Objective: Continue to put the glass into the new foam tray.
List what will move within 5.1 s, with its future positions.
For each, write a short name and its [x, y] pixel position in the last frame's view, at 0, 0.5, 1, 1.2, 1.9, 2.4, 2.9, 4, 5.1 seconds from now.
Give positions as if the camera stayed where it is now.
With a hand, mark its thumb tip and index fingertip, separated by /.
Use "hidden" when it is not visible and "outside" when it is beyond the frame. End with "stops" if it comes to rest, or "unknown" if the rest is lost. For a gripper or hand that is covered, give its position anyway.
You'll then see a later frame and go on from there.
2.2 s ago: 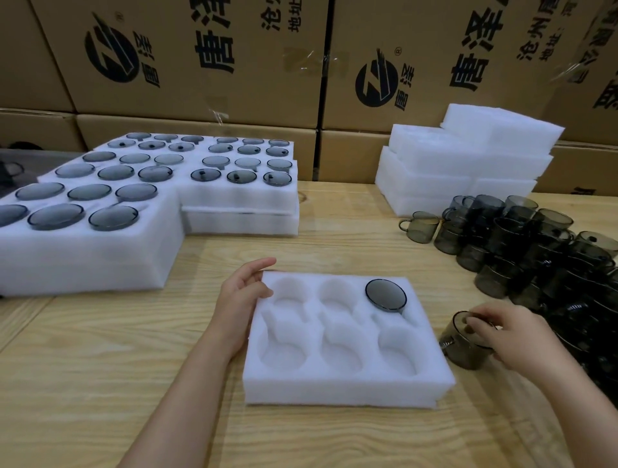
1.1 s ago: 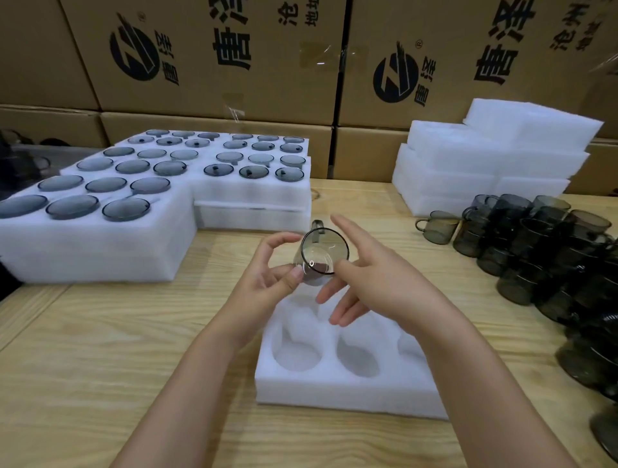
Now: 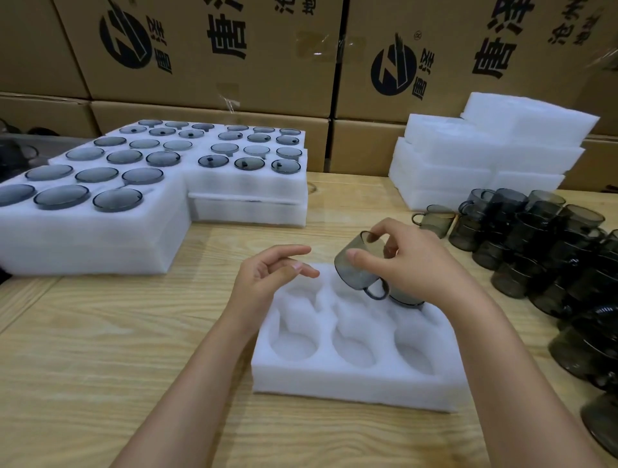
white foam tray: [355, 336] [355, 336] [355, 336] [355, 336] [344, 319] [342, 313] [353, 328] stops
smoky glass mug: [361, 262] [356, 278] [351, 279] [350, 279] [344, 280] stops
smoky glass mug: [436, 221] [436, 221] [436, 221] [436, 221] [436, 221] [423, 218] [352, 233] [296, 267] [301, 262]
left hand: [299, 266]/[310, 251] [299, 266]/[310, 257] [298, 269]/[310, 267] [283, 263]/[298, 259] [269, 284]/[279, 252] [272, 284]/[281, 252] [291, 272]/[287, 237] [281, 268]/[302, 247] [309, 266]/[305, 242]
right hand: [346, 251]/[365, 240] [331, 277]/[356, 257] [299, 250]/[303, 240] [298, 255]/[301, 257] [395, 208]/[402, 205] [427, 222]/[423, 219] [348, 217]/[365, 225] [296, 301]/[312, 263] [312, 281]/[315, 266]

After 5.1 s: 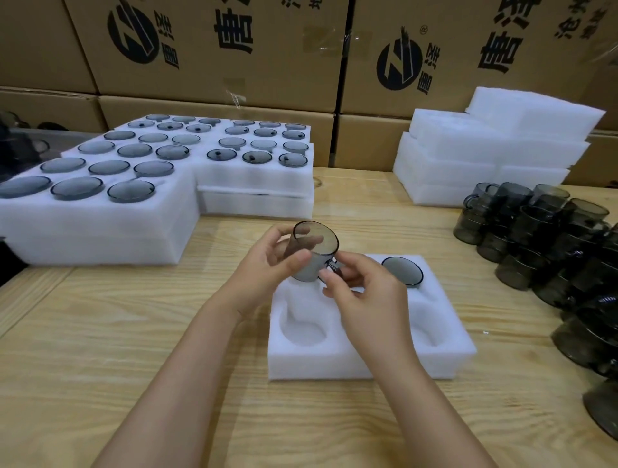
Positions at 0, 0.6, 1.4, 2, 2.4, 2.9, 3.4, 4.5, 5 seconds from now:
white foam tray: [365, 315] [365, 315] [365, 315] [364, 315] [365, 316] [350, 319] [350, 319] [356, 315] [356, 315]
smoky glass mug: [312, 251] [305, 258] [303, 262] [302, 266] [302, 269] [308, 262] stops
smoky glass mug: hidden hidden hidden hidden [509, 216] [509, 216] [508, 222] [451, 275] [434, 290]
left hand: [318, 256]/[313, 233] [297, 261]/[305, 232] [295, 264]/[306, 240] [275, 283]/[293, 244] [279, 279]/[288, 228] [278, 272]/[292, 237] [277, 273]/[292, 238] [449, 305]/[447, 252] [428, 312]/[425, 233]
right hand: [322, 270]/[326, 255] [321, 283]/[317, 256] [314, 267]/[320, 256] [263, 238]/[269, 234] [292, 218]/[290, 238] [504, 228]/[524, 211] [510, 223]/[512, 220] [436, 259]/[438, 275] [423, 285]/[430, 249]

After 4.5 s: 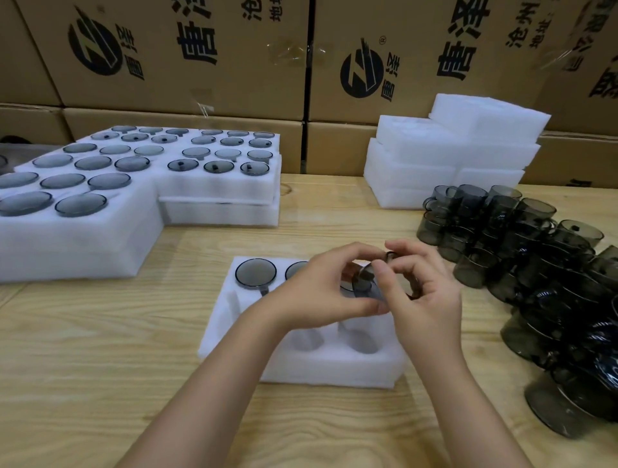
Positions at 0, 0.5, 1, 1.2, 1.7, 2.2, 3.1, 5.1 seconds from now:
white foam tray: [305, 320] [305, 320] [305, 320] [305, 320] [305, 320] [305, 320] [301, 298] [307, 300]
smoky glass mug: [386, 278] [374, 292] [366, 320] [365, 318] [358, 327] [355, 319] [351, 305] [351, 305]
smoky glass mug: hidden hidden hidden hidden hidden hidden [577, 238] [518, 214]
left hand: [390, 306]/[390, 255] [371, 314]/[369, 237] [334, 315]/[356, 288] [333, 312]/[359, 284] [336, 312]/[349, 242] [253, 262]/[262, 244] [238, 279]/[239, 242] [236, 278]/[237, 243]
right hand: [373, 262]/[377, 278] [364, 288]/[371, 253] [347, 331]/[346, 286] [342, 337]/[338, 292] [327, 248]/[328, 239] [303, 285]/[319, 254] [497, 240]/[550, 233] [511, 180]/[541, 199]

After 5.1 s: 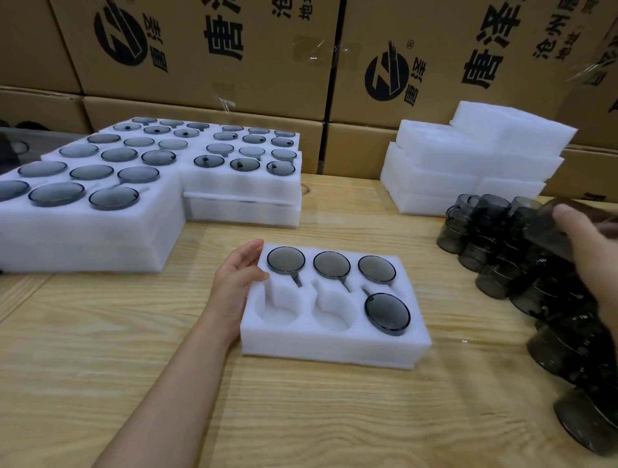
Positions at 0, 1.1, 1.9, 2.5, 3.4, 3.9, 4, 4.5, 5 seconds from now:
smoky glass mug: [558, 230] [372, 293] [337, 307] [331, 308] stops
smoky glass mug: [496, 279] [496, 279] [496, 279] [496, 279] [496, 279] [494, 280] [492, 280] [462, 294] [440, 271]
left hand: [264, 278]/[265, 243] [377, 321]/[367, 263] [318, 273]/[346, 269] [287, 265]/[281, 241] [258, 294]/[263, 253] [262, 293]/[267, 254] [260, 292]/[267, 253] [263, 290]/[267, 255] [261, 280]/[264, 248]
right hand: [558, 196]/[581, 216] [349, 297]/[384, 260] [323, 315]/[317, 268] [328, 253]/[331, 230] [347, 284]/[349, 284] [493, 287]/[508, 270] [497, 285]/[505, 279] [438, 276]/[458, 295] [412, 258]/[454, 256]

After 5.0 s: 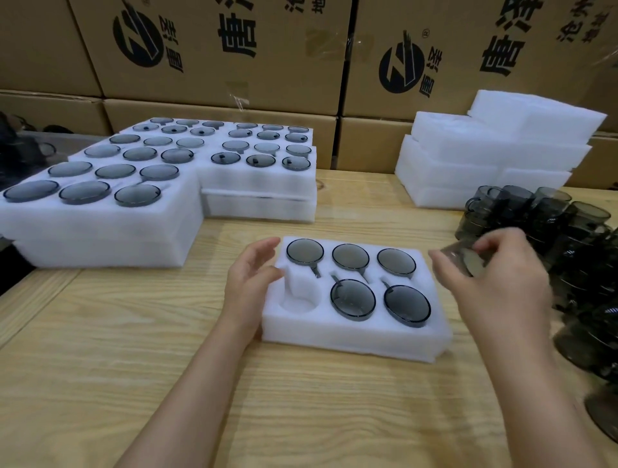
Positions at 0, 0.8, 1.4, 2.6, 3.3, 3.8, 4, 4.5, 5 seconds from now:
white foam tray: [353, 296] [356, 299] [356, 299] [359, 297] [359, 297] [363, 296] [364, 296] [348, 290] [266, 256]
smoky glass mug: [464, 262] [329, 270] [315, 279] [293, 283] [298, 289] [301, 293] stops
left hand: [281, 273]/[283, 242] [315, 270]/[322, 234] [307, 263]/[314, 253] [277, 261]/[295, 238] [251, 247]/[255, 231] [286, 263]/[288, 245] [287, 266]/[290, 246] [420, 393]/[418, 336] [338, 330]/[326, 269]
right hand: [434, 250]/[478, 247] [349, 281]/[346, 256] [312, 306]/[337, 251] [274, 291]/[297, 251] [260, 252]/[268, 235] [338, 270]/[344, 245] [353, 262]/[356, 247] [426, 283]/[419, 269] [328, 281]/[336, 243]

